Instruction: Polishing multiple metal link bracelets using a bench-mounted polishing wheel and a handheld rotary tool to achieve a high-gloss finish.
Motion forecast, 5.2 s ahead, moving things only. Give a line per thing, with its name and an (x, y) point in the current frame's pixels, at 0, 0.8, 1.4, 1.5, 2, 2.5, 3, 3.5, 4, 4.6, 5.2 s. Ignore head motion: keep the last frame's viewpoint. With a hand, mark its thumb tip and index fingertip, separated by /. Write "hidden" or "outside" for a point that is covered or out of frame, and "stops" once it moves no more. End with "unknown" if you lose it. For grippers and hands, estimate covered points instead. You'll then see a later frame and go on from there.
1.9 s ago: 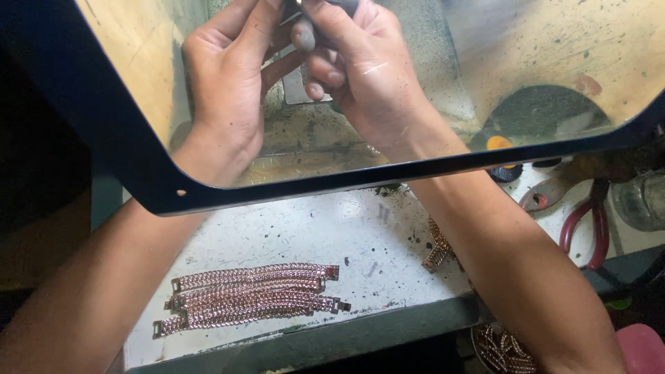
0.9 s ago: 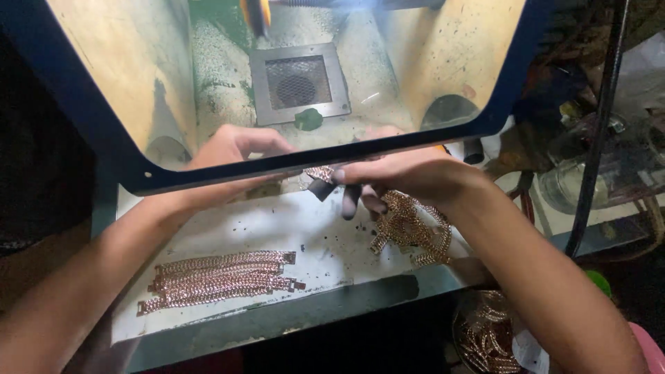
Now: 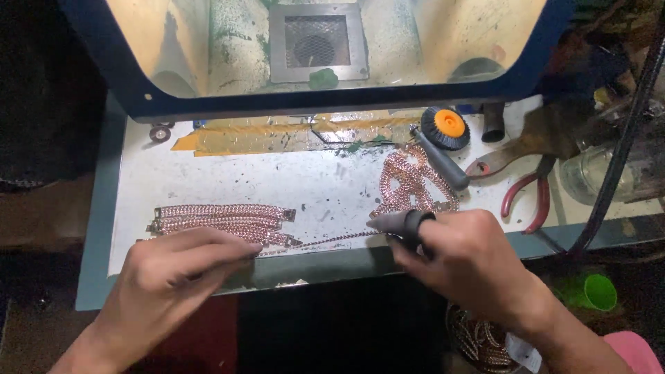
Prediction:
rose-gold link bracelet: (322, 241) (308, 253) (305, 256) (304, 255) (284, 250) stops
rose-gold link bracelet: hidden hidden hidden hidden hidden hidden hidden hidden hidden (409, 185) (384, 181)
black tapered support tube: (403, 224) (399, 239) (407, 241) (407, 242) (411, 202) (529, 195) (573, 157) (521, 154) (491, 163) (433, 164) (458, 168)
left hand: (237, 266)/(256, 250) (231, 291)/(246, 283) (232, 287)/(243, 275) (234, 288)/(243, 275) (278, 295)/(285, 273) (238, 170)/(288, 156) (238, 164)/(290, 152) (241, 164)/(293, 153) (321, 179)/(341, 153) (391, 176)/(399, 167) (352, 184)/(363, 173)
right hand: (393, 247)/(379, 218) (377, 262)/(385, 231) (374, 258)/(378, 228) (371, 258)/(379, 226) (406, 209)/(392, 232) (550, 193)/(512, 215) (589, 159)/(582, 246) (537, 152)/(520, 209) (471, 175)/(463, 204) (398, 190)/(424, 168) (416, 190)/(425, 152)

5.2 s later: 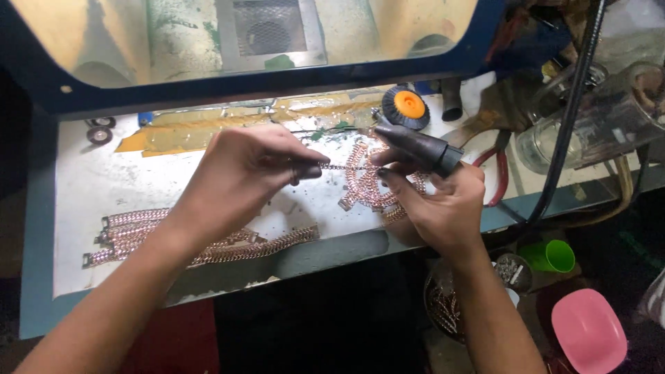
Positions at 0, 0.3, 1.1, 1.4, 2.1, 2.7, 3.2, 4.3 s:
rose-gold link bracelet: (348, 167) (325, 141) (282, 140) (277, 127) (268, 120) (268, 118) (268, 116) (262, 113)
black tapered support tube: (420, 149) (420, 150) (316, 57) (290, 30) outside outside outside outside
green polishing compound lump: (279, 63) (279, 63) (279, 63) (278, 68) (240, 6) outside outside (240, 17)
left hand: (315, 173)/(326, 161) (272, 109)/(293, 108) (253, 80)/(256, 96) (232, 78)/(259, 69) (236, 66)/(245, 44) (241, 58)/(240, 37) (246, 58)/(235, 43) (247, 67)/(242, 42)
right hand: (381, 174)/(387, 135) (385, 174)/(390, 139) (303, 87)/(335, 98) (275, 71)/(263, 48) (227, 14)/outside outside outside (231, 36)/outside

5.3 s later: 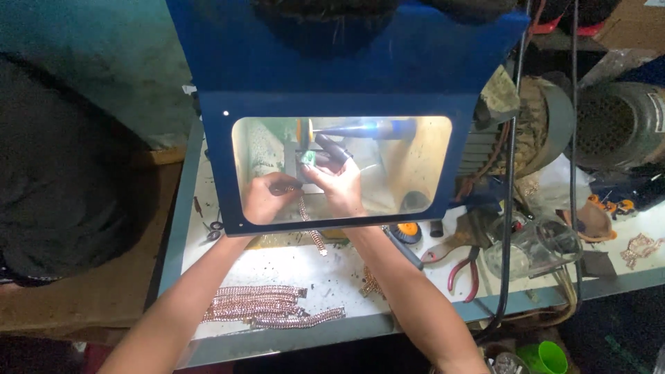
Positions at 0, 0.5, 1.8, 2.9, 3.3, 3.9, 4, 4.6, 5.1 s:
rose-gold link bracelet: (308, 218) (309, 215) (306, 188) (306, 158) stops
black tapered support tube: (332, 149) (333, 148) (312, 176) (313, 151) (313, 150) (313, 150) (313, 150) (313, 155) (315, 157)
left hand: (306, 192)/(302, 181) (302, 186)/(301, 175) (299, 167)/(288, 149) (289, 168)/(292, 145) (287, 168)/(291, 145) stops
right hand: (301, 168)/(320, 135) (305, 162)/(323, 133) (291, 182)/(292, 183) (304, 157)/(304, 166) (302, 153)/(303, 165) (304, 155)/(304, 167) stops

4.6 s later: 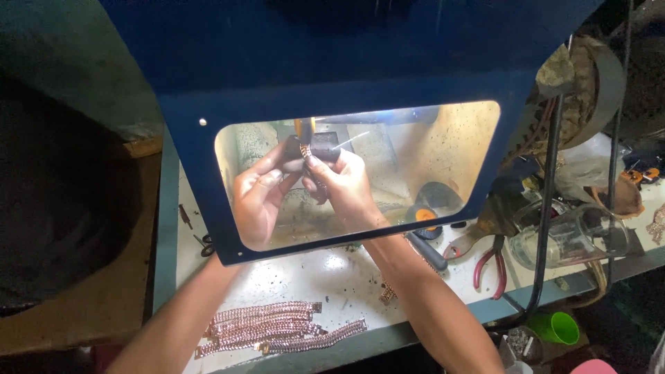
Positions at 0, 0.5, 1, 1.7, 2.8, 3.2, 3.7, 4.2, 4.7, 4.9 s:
right hand: (305, 155)/(304, 160) (308, 153)/(302, 160) (310, 150)/(303, 161) (310, 151)/(302, 159) (300, 158)/(299, 154) (304, 152)/(300, 155) (300, 156)/(295, 157) (299, 151)/(295, 154) (295, 144)/(296, 148) (296, 144)/(298, 149)

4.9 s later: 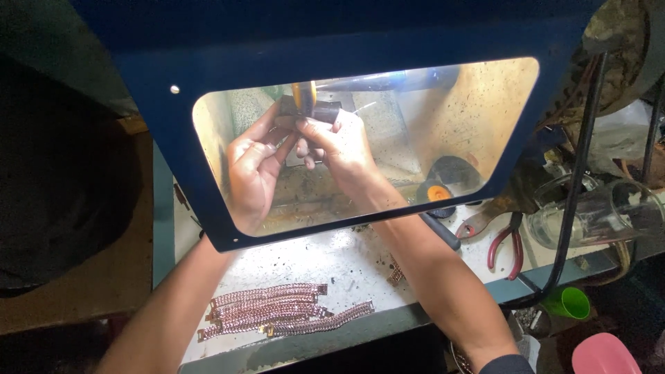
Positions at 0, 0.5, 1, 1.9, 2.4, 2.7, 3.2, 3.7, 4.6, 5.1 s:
rose-gold link bracelet: (301, 119) (300, 120) (272, 103) (274, 101) (280, 123) (305, 145) (314, 146) (317, 148) (304, 153) (309, 124)
black tapered support tube: (315, 110) (314, 111) (313, 116) (293, 98) (301, 98) (323, 121) (340, 130) (341, 135) (322, 150) (319, 122)
left hand: (277, 146)/(285, 98) (277, 144)/(283, 100) (289, 122)/(282, 109) (253, 130)/(249, 113) (276, 141)/(262, 115) (306, 158)/(297, 140) (296, 149)/(291, 130) (296, 152)/(289, 132) (297, 142)/(299, 138) (294, 130)/(295, 109)
right hand: (294, 115)/(297, 121) (294, 118)/(295, 119) (295, 126)/(296, 121) (270, 109)/(293, 77) (289, 123)/(310, 107) (309, 138)/(306, 123) (332, 147)/(320, 127) (338, 151)/(321, 131) (298, 169)/(291, 164) (309, 123)/(302, 123)

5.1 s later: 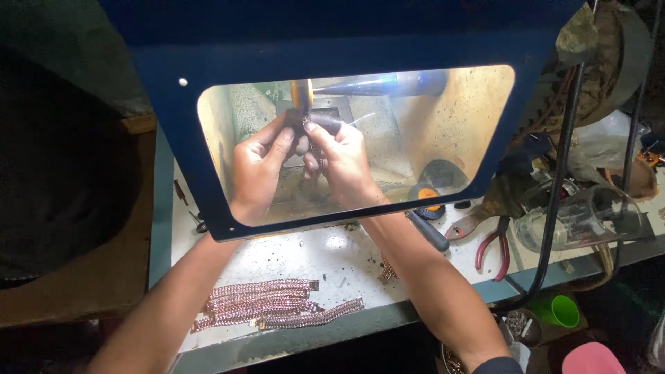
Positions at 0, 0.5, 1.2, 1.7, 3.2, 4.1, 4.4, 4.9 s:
left hand: (291, 128)/(294, 109) (281, 132)/(283, 106) (299, 140)/(303, 106) (290, 141)/(296, 109) (292, 140)/(305, 106) (281, 140)/(298, 108) (282, 140)/(302, 110) (284, 140)/(308, 117)

